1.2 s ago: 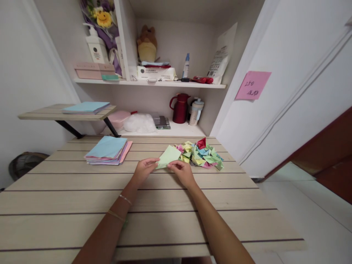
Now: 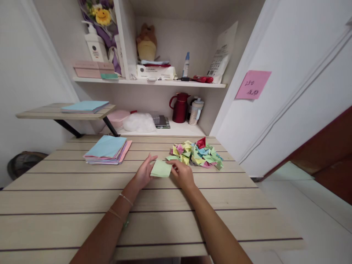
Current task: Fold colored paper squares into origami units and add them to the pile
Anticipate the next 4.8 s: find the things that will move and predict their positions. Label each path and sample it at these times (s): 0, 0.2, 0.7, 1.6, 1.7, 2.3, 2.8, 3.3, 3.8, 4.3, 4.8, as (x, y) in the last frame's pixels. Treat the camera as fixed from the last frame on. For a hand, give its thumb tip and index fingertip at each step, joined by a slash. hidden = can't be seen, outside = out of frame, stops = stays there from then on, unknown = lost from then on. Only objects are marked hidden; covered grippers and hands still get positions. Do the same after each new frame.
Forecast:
light green origami paper: (161, 169) (160, 168) (161, 165) (164, 164) (164, 164) (167, 162) (164, 170) (165, 170) (166, 170) (165, 171) (163, 166)
left hand: (154, 157)/(160, 157) (160, 165)/(158, 157) (160, 167)/(163, 162) (162, 166)/(158, 154) (163, 166)/(159, 154) (160, 161)/(161, 160) (164, 166)/(165, 167) (164, 167)/(165, 167) (165, 168)/(166, 167) (164, 169)/(163, 164) (161, 164)/(160, 161)
right hand: (172, 168)/(168, 163) (170, 169)/(165, 168) (168, 168)/(165, 168) (171, 164)/(170, 161) (172, 162)/(170, 161) (174, 162)/(174, 161) (169, 167)/(168, 166) (169, 167)/(167, 166) (166, 173)/(167, 167) (169, 170)/(167, 160) (169, 165)/(171, 158)

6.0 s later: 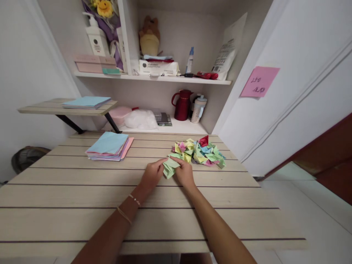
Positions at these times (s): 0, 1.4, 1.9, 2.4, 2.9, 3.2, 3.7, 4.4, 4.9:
light green origami paper: (170, 168) (164, 160) (165, 160) (164, 166) (169, 165) (167, 165) (170, 163) (166, 164) (163, 167)
left hand: (164, 166)/(169, 160) (162, 159)/(159, 159) (159, 156)/(162, 155) (163, 166)/(163, 157) (163, 162)/(162, 159) (161, 162)/(159, 159) (165, 172)/(167, 162) (163, 161)/(161, 157) (164, 162)/(163, 162)
right hand: (174, 166)/(170, 157) (169, 167)/(168, 163) (173, 164)/(170, 163) (169, 171)/(167, 161) (173, 163)/(172, 161) (173, 161)/(173, 158) (176, 160)/(173, 158) (169, 168)/(167, 161) (166, 172)/(165, 163)

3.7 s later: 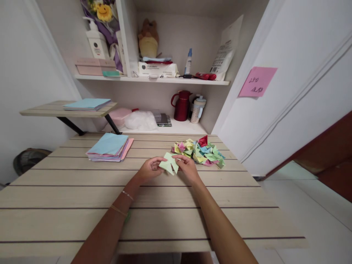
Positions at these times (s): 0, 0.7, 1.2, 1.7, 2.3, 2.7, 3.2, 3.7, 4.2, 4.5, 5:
light green origami paper: (169, 164) (166, 164) (162, 168) (164, 166) (169, 162) (168, 166) (168, 164) stops
left hand: (165, 172)/(166, 162) (163, 162)/(160, 157) (163, 162)/(163, 162) (162, 160)/(163, 166) (168, 169)/(170, 165) (169, 171)/(170, 163) (169, 170)/(166, 162) (169, 169)/(166, 161) (168, 169)/(167, 161) (165, 171)/(169, 162) (164, 163)/(164, 160)
right hand: (175, 160)/(173, 158) (169, 168)/(167, 161) (166, 172)/(164, 163) (169, 164)/(168, 165) (173, 160)/(176, 157) (170, 164)/(170, 159) stops

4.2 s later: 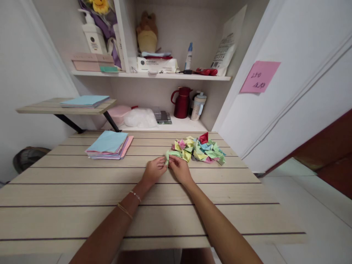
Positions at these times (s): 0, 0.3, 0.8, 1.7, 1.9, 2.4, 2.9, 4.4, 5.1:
light green origami paper: (167, 160) (167, 160) (167, 160) (168, 166) (168, 168) (167, 159) (169, 161) (168, 161) (166, 160)
left hand: (168, 167)/(167, 158) (165, 168)/(169, 159) (164, 160)/(164, 158) (167, 164)/(166, 158) (167, 164)/(165, 160) (163, 160)/(164, 157) (165, 161)/(165, 159) (166, 162)/(164, 158) (167, 164)/(166, 160)

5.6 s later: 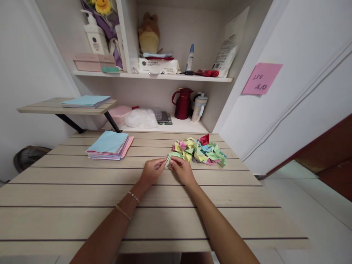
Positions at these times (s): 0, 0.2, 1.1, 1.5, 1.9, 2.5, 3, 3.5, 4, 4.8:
left hand: (166, 165)/(168, 160) (167, 167)/(169, 160) (162, 166)/(163, 160) (164, 166)/(166, 160) (167, 163)/(165, 160) (165, 164)/(165, 161) (165, 163)/(164, 162) (168, 165)/(165, 160) (163, 160)/(162, 158) (163, 160)/(162, 158)
right hand: (171, 161)/(168, 158) (171, 162)/(168, 159) (164, 172)/(161, 160) (167, 169)/(162, 160) (172, 161)/(169, 159) (170, 165)/(168, 158) (172, 161)/(170, 159) (171, 163)/(173, 159) (170, 163)/(169, 161) (170, 162)/(170, 162)

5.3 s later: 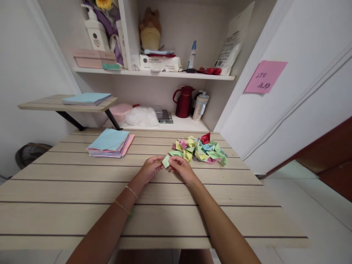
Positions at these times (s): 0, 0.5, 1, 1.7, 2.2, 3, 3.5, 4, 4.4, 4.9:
left hand: (166, 163)/(167, 159) (166, 160)/(165, 156) (169, 168)/(166, 163) (168, 163)/(168, 163) (166, 162)/(167, 161) (166, 163)/(168, 161) (167, 163)/(171, 161) (169, 163)/(166, 152) (168, 161)/(168, 154) (162, 155)/(163, 153)
right hand: (170, 162)/(169, 162) (172, 159)/(172, 159) (170, 161)/(169, 158) (170, 162)/(168, 161) (174, 163)/(171, 160) (170, 164)/(168, 164) (171, 164)/(169, 165) (170, 164)/(168, 162) (171, 163)/(169, 161) (172, 159)/(171, 155)

